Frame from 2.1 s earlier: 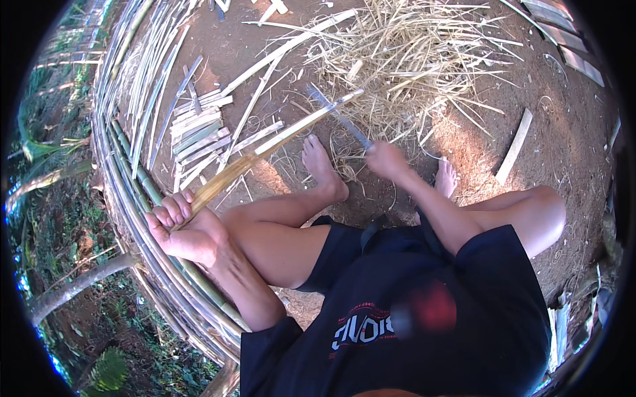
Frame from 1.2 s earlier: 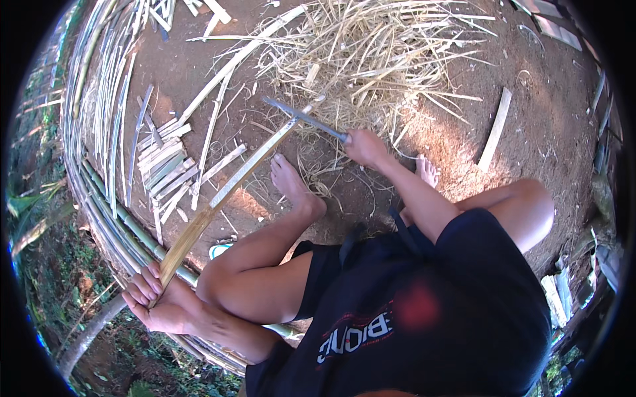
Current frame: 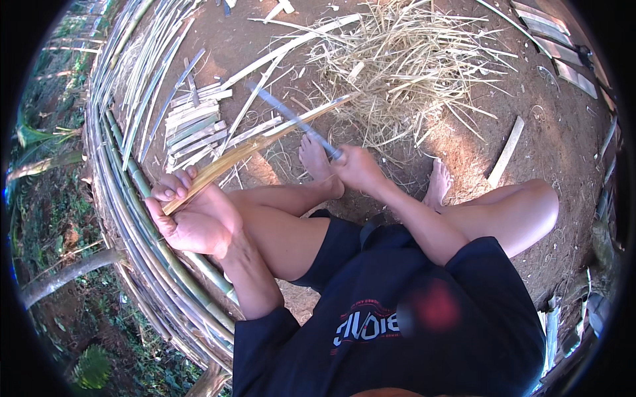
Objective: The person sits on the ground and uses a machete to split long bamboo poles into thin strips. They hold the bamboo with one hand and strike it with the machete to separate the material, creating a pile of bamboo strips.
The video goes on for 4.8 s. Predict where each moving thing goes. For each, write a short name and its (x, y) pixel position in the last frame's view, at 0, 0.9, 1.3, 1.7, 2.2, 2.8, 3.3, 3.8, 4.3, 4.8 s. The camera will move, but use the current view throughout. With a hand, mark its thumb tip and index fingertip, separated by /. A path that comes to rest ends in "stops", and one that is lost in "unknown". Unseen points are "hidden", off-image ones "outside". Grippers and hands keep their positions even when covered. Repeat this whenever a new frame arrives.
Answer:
long bamboo strip: (260, 141) (274, 126) (271, 124) (272, 119) (272, 131) (279, 130) (262, 138) (272, 152) (285, 149) (284, 151)
machete with wooden handle: (303, 126) (301, 152) (347, 111) (369, 107) (348, 114) (330, 127) (277, 148) (296, 146) (283, 182) (295, 156)
left hand: (148, 201)/(168, 204) (151, 194)/(168, 204) (143, 189)/(163, 201) (138, 183)/(155, 193) (136, 203)/(177, 224) (144, 198)/(181, 228) (147, 196)/(183, 219) (163, 213)/(208, 232) (175, 226)/(223, 242) (176, 229)/(229, 241)
right hand: (337, 162)/(341, 157) (351, 164)/(352, 162) (367, 144)/(366, 145) (380, 128)/(381, 131) (371, 145)/(378, 146) (363, 150)/(363, 148) (329, 171)/(328, 167) (346, 180)/(350, 176) (342, 211)/(347, 203) (348, 192)/(355, 187)

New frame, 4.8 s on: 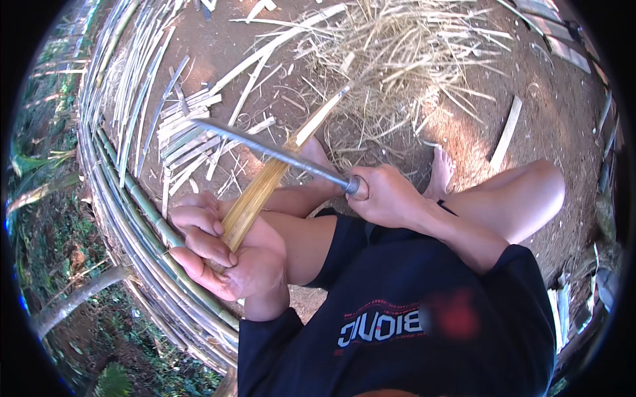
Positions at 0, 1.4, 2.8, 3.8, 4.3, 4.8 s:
long bamboo strip: (281, 162) (275, 147) (329, 185) (314, 179) (313, 173) (310, 165)
machete with wooden handle: (293, 160) (366, 115) (307, 204) (330, 164) (316, 190) (302, 208)
left hand: (178, 259)/(234, 264) (149, 228)/(195, 247) (236, 284)/(283, 292) (215, 282)/(254, 283) (217, 285)/(253, 284) (210, 288)/(246, 286)
right hand: (353, 192)/(359, 186) (385, 146)/(391, 149) (373, 229)/(381, 222) (370, 212)/(380, 209) (370, 217)/(376, 214) (368, 225)/(372, 220)

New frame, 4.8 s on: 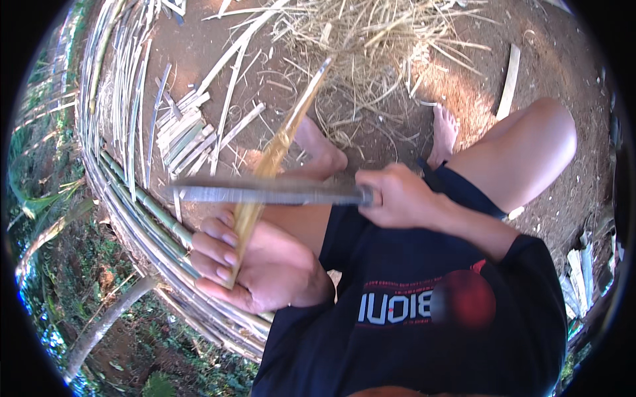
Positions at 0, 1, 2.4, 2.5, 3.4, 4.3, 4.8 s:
long bamboo strip: (276, 151) (256, 145) (247, 143) (250, 140) (251, 132) (182, 192) (181, 131)
machete with wooden handle: (293, 195) (330, 106) (321, 102) (285, 144) (365, 80) (376, 102) (376, 102)
left hand: (196, 290)/(227, 286) (175, 270)/(193, 271) (150, 242)/(173, 245) (149, 244)/(178, 246) (139, 236)/(171, 251) (76, 276)/(83, 274) (61, 152)/(62, 142)
right hand: (365, 202)/(370, 197) (372, 140)/(377, 141) (349, 128)/(351, 124) (332, 156)/(330, 148) (375, 110)/(375, 115) (325, 127)/(321, 90) (337, 149)/(348, 149)

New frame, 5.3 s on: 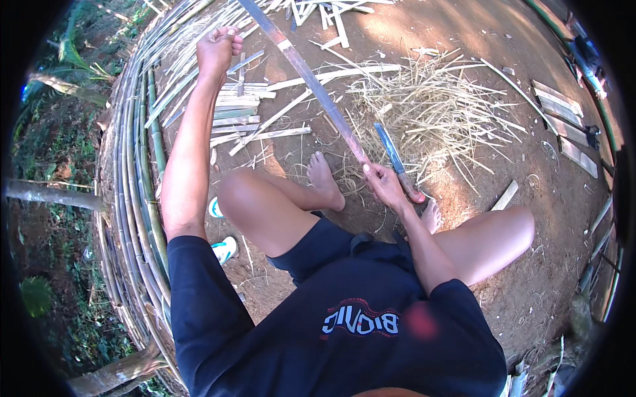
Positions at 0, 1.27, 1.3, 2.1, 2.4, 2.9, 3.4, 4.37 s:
long bamboo strip: (308, 76) (396, 83) (387, 63) (323, 124) (306, 123) (303, 70) (322, 64) (300, 90)
machete with wooden handle: (396, 164) (396, 164) (396, 164) (395, 163) (392, 162) (385, 155) (393, 120) (353, 142)
left hand: (232, 32)/(233, 28) (348, 115)/(351, 107) (353, 114)/(355, 108) (314, 142)/(322, 135) (274, 146)/(278, 146) (261, 64)/(259, 61) (275, 25)/(274, 18) (231, 59)/(227, 55)
right hand: (364, 169)/(365, 178) (402, 161)/(396, 160) (396, 160)/(391, 157) (386, 177)/(386, 178) (393, 182)/(402, 174) (384, 172)/(390, 171) (377, 156)/(383, 156) (368, 175)/(370, 169)

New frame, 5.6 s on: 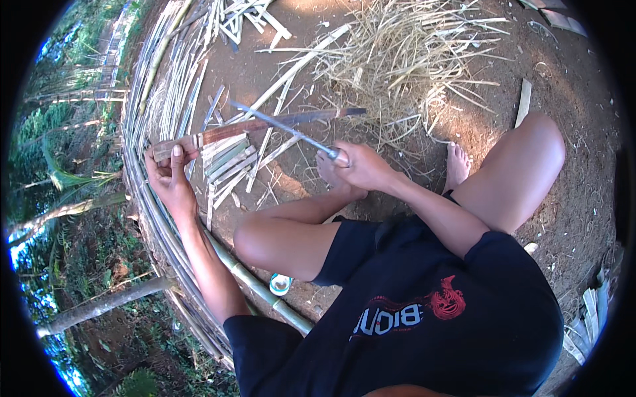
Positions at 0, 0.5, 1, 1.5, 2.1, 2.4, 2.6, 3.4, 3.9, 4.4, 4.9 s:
long bamboo strip: (248, 125) (253, 133) (253, 139) (251, 131) (253, 135) (262, 138) (259, 132) (257, 126) (261, 142) (262, 137) (257, 134)
machete with wooden handle: (301, 136) (329, 130) (344, 133) (335, 133) (314, 146) (311, 154) (329, 139) (386, 133) (340, 140) (349, 139) (384, 134)
left hand: (174, 149)/(170, 146) (176, 161)/(168, 156) (173, 167)/(164, 161) (168, 154)/(167, 145) (158, 157)/(169, 147) (157, 163)/(170, 153) (157, 159)/(170, 151) (153, 154)/(166, 142) (156, 164)/(177, 164) (155, 155)/(177, 157) (155, 157)/(165, 148)
right hand: (340, 166)/(339, 157) (360, 159)/(358, 153) (374, 155)/(373, 150) (368, 155)/(369, 150) (352, 164)/(352, 160) (355, 170)/(358, 166) (359, 159)/(360, 157) (393, 154)/(397, 155) (367, 165)/(368, 163) (378, 164)/(379, 162) (395, 159)/(397, 160)

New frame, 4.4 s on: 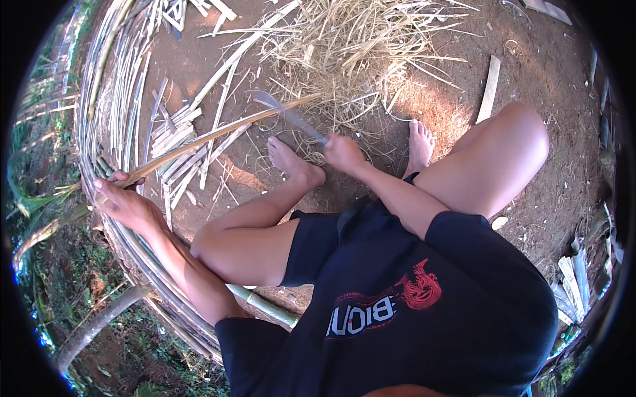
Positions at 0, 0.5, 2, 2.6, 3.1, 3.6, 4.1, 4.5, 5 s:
long bamboo strip: (204, 139) (200, 134) outside (163, 87) (168, 122) (156, 130) (157, 131) (167, 142) (178, 146)
machete with wooden handle: (301, 124) (339, 116) (338, 128) (338, 128) (340, 115) (334, 122) (317, 139) (279, 114) (290, 114)
left hand: (94, 184)/(118, 179) (99, 181)/(107, 167) (236, 107)/(219, 85) (114, 162)/(115, 147) (119, 150)/(119, 139) (88, 156)/(90, 148) (90, 146)/(94, 141) (98, 171)/(101, 168) (105, 192)/(107, 191)
right hand: (335, 147)/(336, 145) (353, 140)/(355, 141) outside (219, 72)/(223, 83) (353, 136)/(364, 122) (340, 125)/(347, 127) (327, 171)/(333, 165) (307, 144)/(314, 139) (320, 135)/(322, 134)

